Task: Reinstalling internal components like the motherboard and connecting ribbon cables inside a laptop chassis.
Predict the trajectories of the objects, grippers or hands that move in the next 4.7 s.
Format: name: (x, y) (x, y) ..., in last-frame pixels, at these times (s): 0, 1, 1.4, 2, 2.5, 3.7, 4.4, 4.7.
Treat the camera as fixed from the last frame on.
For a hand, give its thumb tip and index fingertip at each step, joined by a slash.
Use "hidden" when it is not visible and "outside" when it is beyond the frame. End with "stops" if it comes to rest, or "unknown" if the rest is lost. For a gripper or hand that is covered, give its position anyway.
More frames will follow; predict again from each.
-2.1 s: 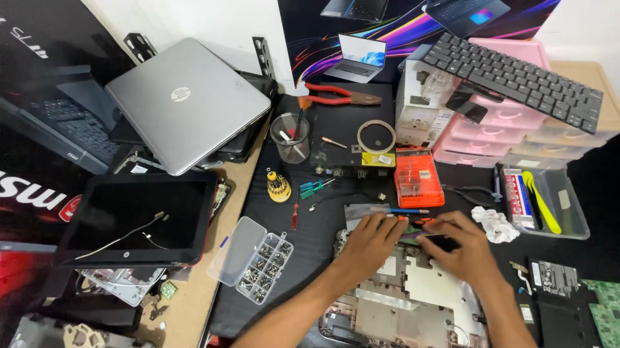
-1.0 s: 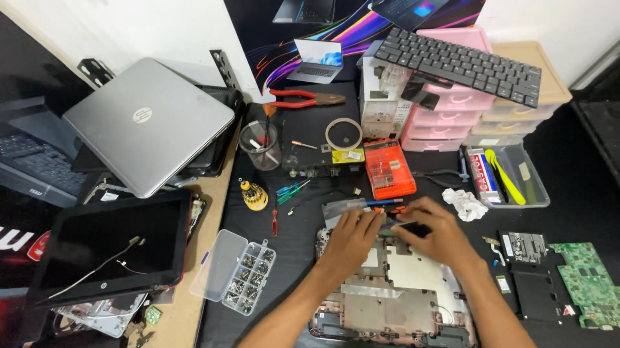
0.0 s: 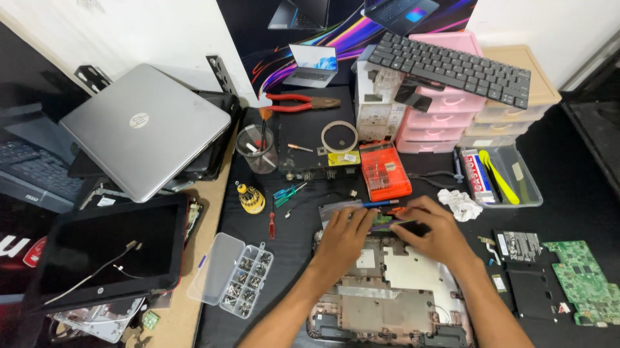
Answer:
small green circuit board: (381, 221) (376, 213) (378, 220) (377, 215) (366, 222) (377, 239) stops
small purple brush: (389, 225) (397, 216) (408, 206) (401, 220) (392, 226) (419, 219) (396, 225) (390, 228)
left hand: (369, 224)/(377, 212) (365, 219)/(367, 205) (370, 222)/(374, 208) (390, 241)/(367, 196) (378, 237)/(365, 198) (387, 255)/(381, 214) stops
right hand: (393, 228)/(397, 218) (396, 222)/(402, 214) (403, 215)/(406, 208) (390, 226)/(388, 227) (397, 228)/(396, 221) (406, 219)/(409, 216) (395, 227)/(401, 223) (390, 226)/(399, 222)

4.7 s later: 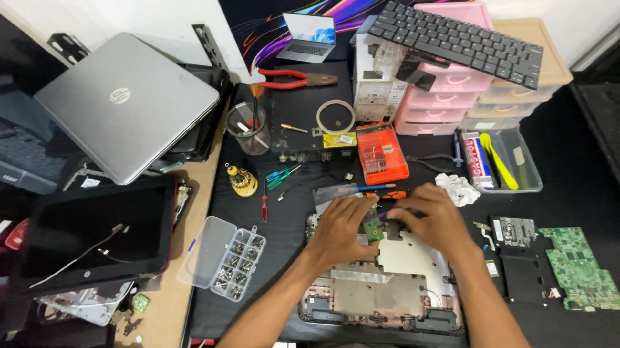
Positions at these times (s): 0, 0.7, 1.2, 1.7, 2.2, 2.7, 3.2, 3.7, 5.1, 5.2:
small green circuit board: (373, 228) (368, 222) (368, 223) (367, 227) (369, 225) (372, 231) (368, 228) (367, 225) (363, 220) (363, 221)
small purple brush: (386, 215) (380, 223) (381, 220) (384, 209) (382, 222) (383, 217) (384, 217) (387, 226) (383, 228) (379, 232)
left hand: (381, 242)/(379, 199) (374, 240)/(375, 198) (372, 239)/(374, 198) (373, 241)/(376, 199) (373, 241)/(378, 200) (373, 245)/(380, 203) (374, 244)/(378, 202) (373, 243)/(378, 202) (366, 236)/(373, 195) (367, 238)/(375, 196)
right hand: (385, 213)/(394, 208) (387, 219)/(395, 214) (384, 218)/(391, 213) (392, 209)/(397, 203) (386, 219)/(392, 211) (386, 216)/(393, 209) (390, 216)/(397, 209) (391, 226)/(398, 219) (391, 228)/(400, 219) (384, 230)/(392, 222)

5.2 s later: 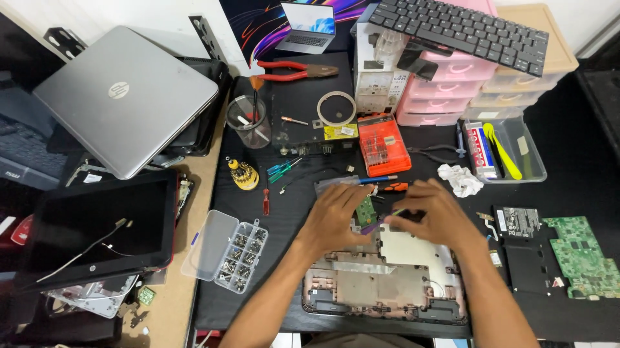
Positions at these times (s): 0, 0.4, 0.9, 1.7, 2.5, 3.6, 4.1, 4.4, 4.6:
small green circuit board: (365, 212) (373, 214) (378, 202) (377, 205) (375, 205) (379, 205) (374, 200) (372, 201) (369, 202)
small purple brush: (382, 223) (396, 217) (401, 207) (401, 189) (387, 204) (387, 204) (397, 197) (382, 206) (395, 201)
left hand: (369, 229)/(376, 187) (378, 232)/(385, 188) (375, 208)/(375, 193) (375, 214)/(372, 191) (373, 214)/(368, 196) (377, 214)/(370, 192) (370, 208)/(368, 188) (364, 200)/(366, 192) (364, 198)/(365, 196)
right hand: (386, 221)/(394, 213) (382, 225)/(382, 212) (385, 216)/(382, 209) (414, 183)/(417, 185) (399, 194)/(401, 195) (399, 194)/(401, 196) (412, 189)/(414, 190) (394, 196)/(398, 198) (410, 191)/(414, 193)

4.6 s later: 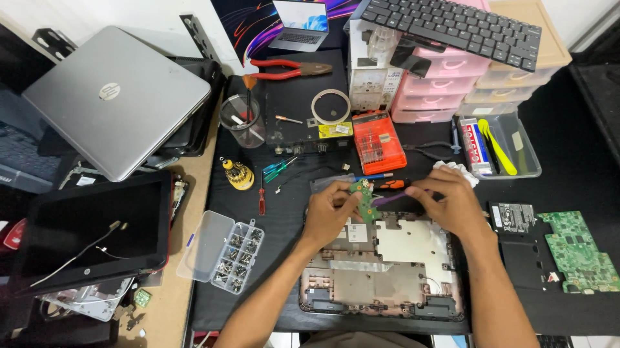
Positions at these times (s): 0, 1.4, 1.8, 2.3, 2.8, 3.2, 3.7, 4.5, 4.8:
small green circuit board: (364, 200) (364, 199) (363, 199) (363, 199) (372, 203) stops
left hand: (359, 196)/(360, 194) (358, 194)/(359, 191) (358, 194)/(358, 189) (354, 193)/(359, 186) (359, 200)/(366, 192) (362, 205)/(368, 195) stops
right hand: (405, 189)/(409, 190) (408, 192)/(412, 192) (400, 197)/(405, 197) (395, 192)/(399, 193) (403, 184)/(407, 184) (393, 187)/(396, 187) (408, 179)/(411, 181) (398, 184)/(402, 185) (400, 183)/(404, 185)

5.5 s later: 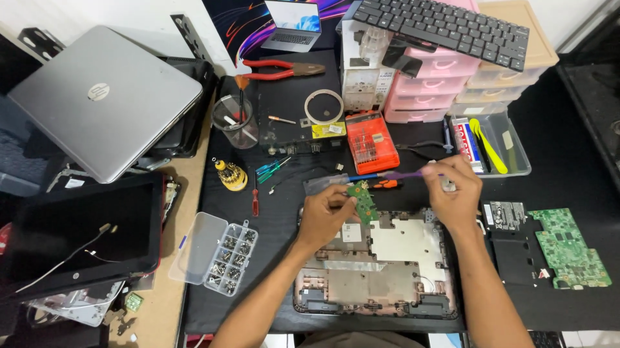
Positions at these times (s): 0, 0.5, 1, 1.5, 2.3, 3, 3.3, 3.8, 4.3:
small green circuit board: (363, 203) (365, 206) (361, 202) (359, 199) (363, 200) (346, 198) stops
small purple brush: (405, 175) (390, 188) (381, 205) (376, 208) (396, 208) (381, 195) (379, 195) (378, 195) (389, 189)
left hand: (355, 203)/(358, 194) (358, 206)/(360, 198) (352, 202)/(356, 196) (354, 202)/(356, 194) (362, 208)/(349, 204) (357, 192)/(355, 202) (357, 192)/(354, 204) (359, 194)/(354, 205) (354, 192)/(349, 203)
right hand: (423, 167)/(422, 172) (406, 176)/(410, 180) (391, 191)/(396, 191) (387, 191)/(391, 192) (382, 201)/(386, 197) (388, 191)/(388, 184) (386, 192)/(389, 184) (386, 190)/(390, 185) (398, 187)/(402, 179)

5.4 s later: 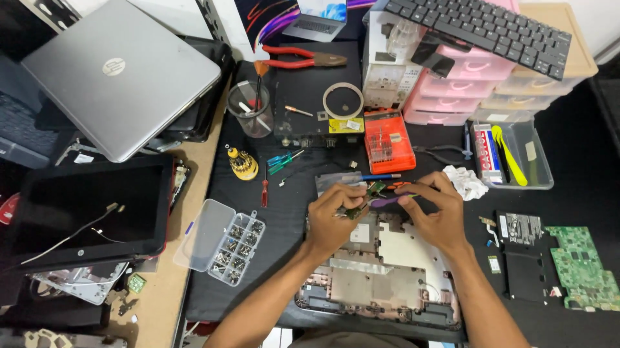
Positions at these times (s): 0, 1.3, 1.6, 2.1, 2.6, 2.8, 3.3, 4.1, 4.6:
small green circuit board: (360, 201) (353, 196) (352, 197) (355, 200) (366, 206) (369, 204) (374, 207) stops
small purple brush: (388, 201) (376, 195) (375, 197) (382, 200) (436, 184) (413, 218) (398, 184) (404, 199) (401, 196)
left hand: (376, 189)/(362, 208) (361, 187)/(351, 209) (359, 187)/(349, 208) (359, 187)/(350, 215) (381, 204)/(369, 209) (380, 213)/(370, 197) (374, 202)/(370, 187) (370, 203)/(372, 177) (373, 204)/(375, 184)
right hand: (396, 196)/(396, 191) (389, 192)/(391, 191) (386, 195)/(390, 192) (389, 200)/(395, 201) (419, 186)/(420, 181) (391, 205)/(392, 210) (411, 186)/(411, 180) (417, 194)/(414, 188) (415, 191)/(416, 187)

